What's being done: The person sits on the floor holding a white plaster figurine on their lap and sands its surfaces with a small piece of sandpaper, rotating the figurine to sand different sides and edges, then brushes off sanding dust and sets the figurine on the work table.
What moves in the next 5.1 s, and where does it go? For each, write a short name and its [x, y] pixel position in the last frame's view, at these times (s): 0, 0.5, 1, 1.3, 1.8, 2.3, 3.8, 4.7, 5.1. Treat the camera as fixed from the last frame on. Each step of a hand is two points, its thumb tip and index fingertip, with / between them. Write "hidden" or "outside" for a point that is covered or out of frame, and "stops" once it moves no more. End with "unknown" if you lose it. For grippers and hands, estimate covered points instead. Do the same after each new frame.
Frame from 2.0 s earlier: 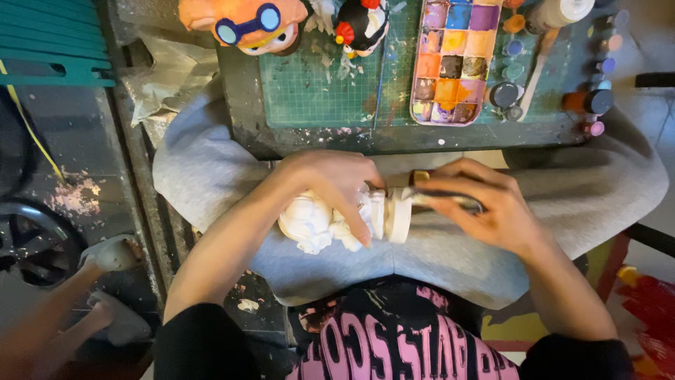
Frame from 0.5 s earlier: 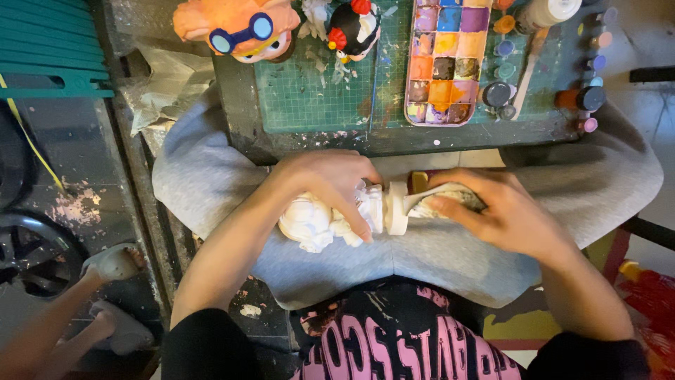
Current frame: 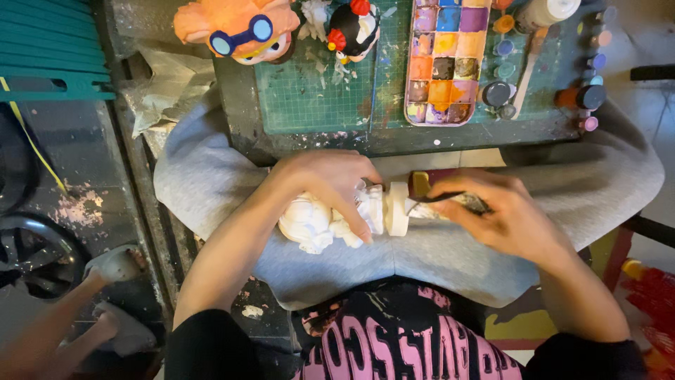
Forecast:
white plaster figurine: [341, 215] [396, 239] [428, 235] [439, 242] [431, 248] [388, 249] [427, 271] [418, 278] [421, 281]
folded piece of sandpaper: [447, 205] [505, 231] [532, 230] [560, 214] [531, 249] [475, 261] [503, 279] [491, 295] [494, 294]
left hand: [359, 243]/[366, 198] [417, 266]/[415, 221] [451, 261]/[450, 216] [461, 267]/[456, 226] [451, 272]/[448, 235] [406, 273]/[408, 229] [443, 294]/[444, 259] [436, 299]/[441, 258] [439, 304]/[443, 264]
right hand: [435, 211]/[429, 189] [496, 239]/[489, 220] [525, 237]/[517, 220] [545, 240]/[548, 200] [522, 262]/[514, 237] [494, 275]/[462, 257] [507, 283]/[489, 280] [495, 295]/[480, 291] [499, 300]/[485, 293]

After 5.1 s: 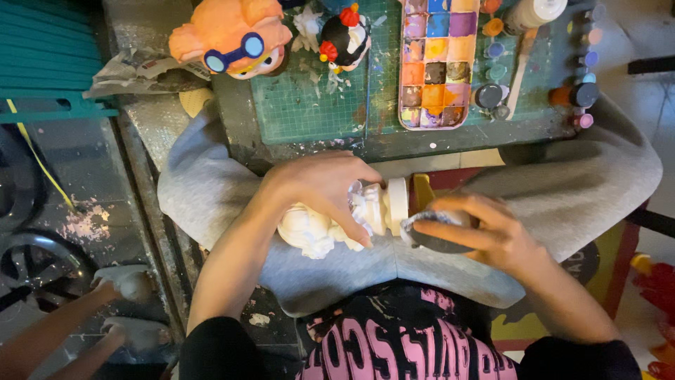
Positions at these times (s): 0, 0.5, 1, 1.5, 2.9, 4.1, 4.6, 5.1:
white plaster figurine: [340, 217] [325, 212] [317, 228] [304, 226] [233, 252] [351, 240] outside outside
folded piece of sandpaper: [440, 231] [419, 204] [421, 221] [440, 231] [307, 250] [449, 236] outside outside
left hand: [360, 244]/[372, 197] [341, 238]/[353, 195] [334, 255]/[348, 205] [323, 255]/[329, 206] [245, 284]/[265, 231] [369, 277]/[383, 212] outside/[534, 368] outside
right hand: [449, 241]/[425, 228] [423, 219]/[400, 198] [416, 234]/[403, 217] [424, 253]/[433, 215] [305, 254]/[317, 231] [443, 231]/[452, 204] outside/[646, 364] outside

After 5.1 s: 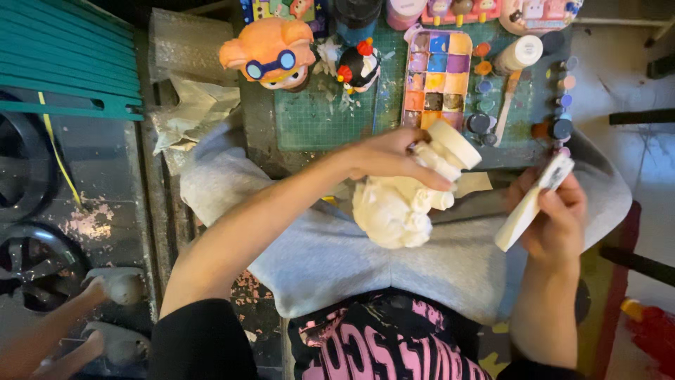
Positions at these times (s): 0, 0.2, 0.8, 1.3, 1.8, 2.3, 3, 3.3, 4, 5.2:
white plaster figurine: [411, 188] [436, 234] [542, 240] outside outside [619, 111] [555, 142] [558, 151] [549, 155] [531, 167]
folded piece of sandpaper: [533, 203] [564, 243] outside outside outside outside [661, 63] outside outside outside
left hand: [443, 189]/[447, 161] [452, 211]/[459, 192] [505, 234]/[522, 195] outside outside outside outside/[638, 106] [671, 151]/[637, 108] [674, 154]/[643, 92] [633, 179]/[618, 123]
right hand: [547, 198]/[539, 189] [591, 239]/[567, 228] outside outside outside outside outside/[666, 34] outside outside outside

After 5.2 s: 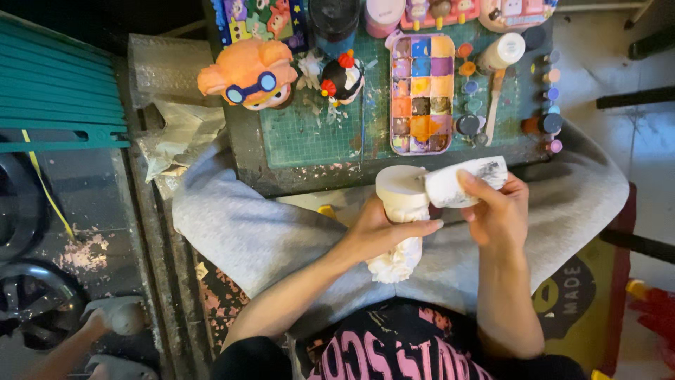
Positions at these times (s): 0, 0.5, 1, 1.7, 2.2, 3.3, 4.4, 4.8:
white plaster figurine: [400, 224] [400, 227] [396, 224] [394, 227] [392, 228] [409, 234] [365, 228] [352, 196]
folded piece of sandpaper: [466, 182] [460, 186] [446, 194] [446, 201] [447, 204] [497, 189] [526, 196] [455, 220]
left hand: [436, 229]/[436, 201] [435, 232]/[437, 201] [430, 229]/[434, 201] [425, 234]/[421, 196] [421, 235]/[415, 195] [429, 251]/[440, 211] [391, 267]/[392, 238] [360, 236]/[359, 208]
right hand: [459, 180]/[464, 176] [458, 183]/[461, 179] [451, 188]/[455, 182] [447, 197]/[452, 192] [445, 202]/[449, 197] [504, 182]/[496, 180] [518, 204]/[503, 175] [455, 244]/[446, 209]

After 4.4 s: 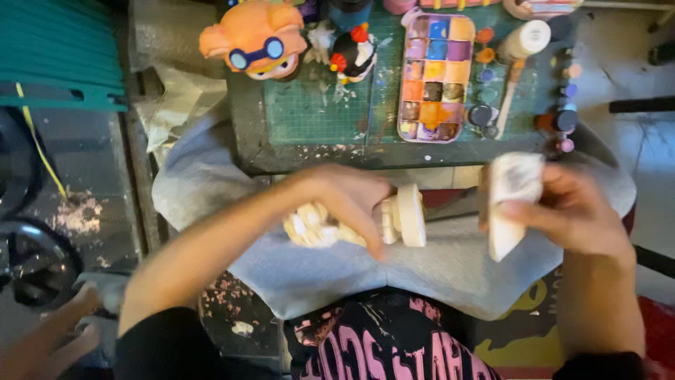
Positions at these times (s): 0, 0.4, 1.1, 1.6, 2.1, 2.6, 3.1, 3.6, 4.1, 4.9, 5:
white plaster figurine: [353, 218] [343, 186] [350, 174] [359, 184] [358, 186] [359, 184] [362, 179] [365, 180] [377, 185] [371, 183] [369, 182]
folded piece of sandpaper: [513, 201] [440, 219] [437, 225] [451, 228] [467, 218] [466, 218] [452, 226] [461, 228] [445, 251] [456, 240] [446, 245]
left hand: [374, 259]/[379, 230] [347, 226]/[349, 198] [358, 219]/[369, 191] [366, 227]/[372, 199] [373, 231]/[377, 200] [374, 232]/[377, 202] [373, 227]/[378, 197] [379, 232]/[387, 200] [388, 231]/[391, 197] stops
right hand: [503, 208]/[494, 178] [438, 241]/[433, 206] [439, 220]/[428, 207] [446, 216]/[439, 210] [452, 200]/[447, 210] [454, 202]/[453, 208] [448, 227]/[451, 214] [450, 231]/[451, 217] [443, 257]/[443, 246] [452, 242]/[465, 231] [452, 247]/[457, 233]

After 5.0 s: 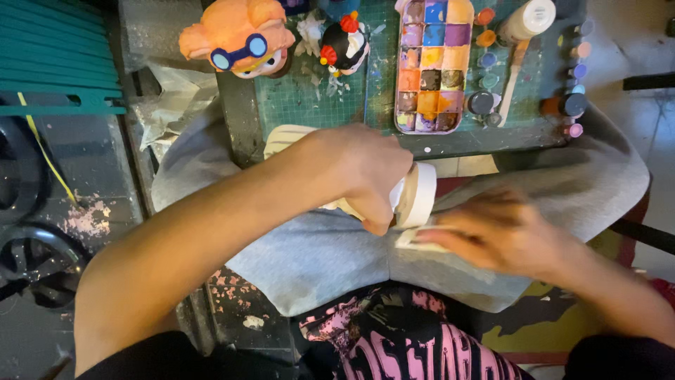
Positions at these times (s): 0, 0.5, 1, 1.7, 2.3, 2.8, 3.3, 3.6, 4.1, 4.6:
white plaster figurine: [350, 179] [356, 186] [370, 189] [398, 230] [396, 236] [402, 242] [399, 233] [400, 233] [430, 270] [417, 286]
folded piece of sandpaper: [428, 239] [459, 236] [476, 243] [534, 207] [446, 255] [456, 201] [442, 204] [460, 174] [492, 250] [538, 360]
left hand: [367, 229]/[373, 196] [372, 217]/[384, 190] [376, 217]/[407, 185] [410, 273]/[431, 202] [398, 281]/[430, 204] [394, 285]/[417, 238] [392, 281]/[401, 238] [398, 285]/[404, 244] [465, 334]/[481, 250] [454, 335]/[458, 279]
right hand: [435, 241]/[439, 227] [455, 229]/[447, 224] [466, 233]/[462, 232] [557, 175]/[541, 186] [439, 279]/[450, 239] [437, 227]/[442, 207] [427, 229]/[437, 203] [449, 196]/[455, 174] [546, 327]/[554, 311] outside/[538, 306]

